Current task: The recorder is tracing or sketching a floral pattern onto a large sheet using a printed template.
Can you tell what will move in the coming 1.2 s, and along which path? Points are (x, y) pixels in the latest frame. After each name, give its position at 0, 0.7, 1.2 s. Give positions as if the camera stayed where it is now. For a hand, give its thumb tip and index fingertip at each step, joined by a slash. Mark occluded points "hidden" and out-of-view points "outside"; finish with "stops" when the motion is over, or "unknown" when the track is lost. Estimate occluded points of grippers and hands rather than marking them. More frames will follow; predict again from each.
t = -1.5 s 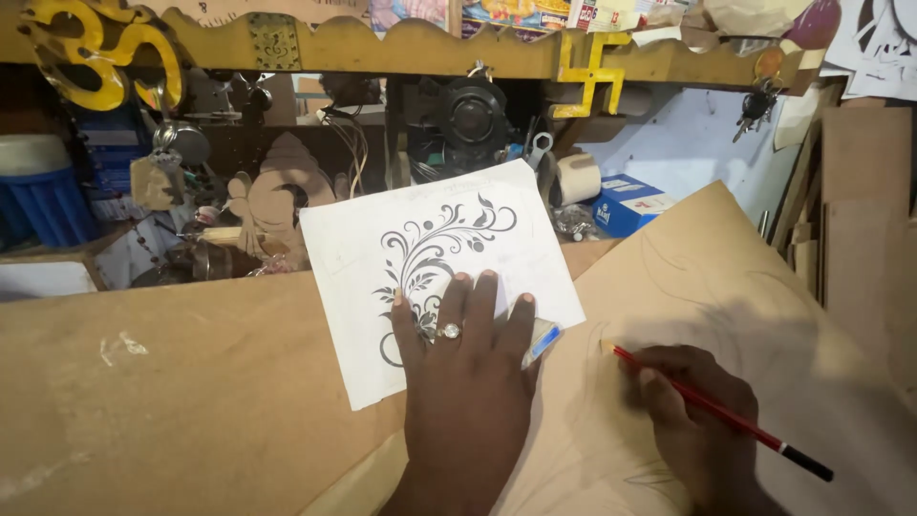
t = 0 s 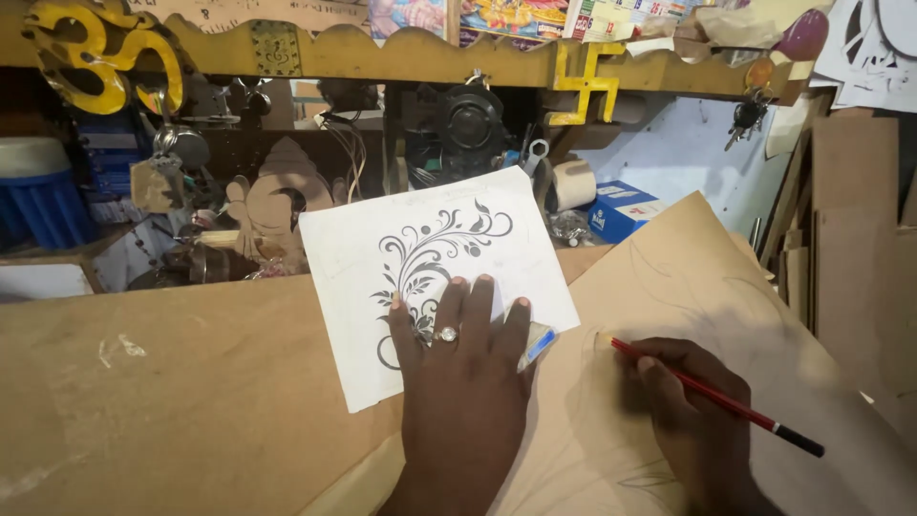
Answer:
red pencil with black end: (716, 397) (717, 398) (719, 418)
right hand: (647, 361)/(636, 353) (648, 375)/(636, 372) (646, 398)/(635, 392)

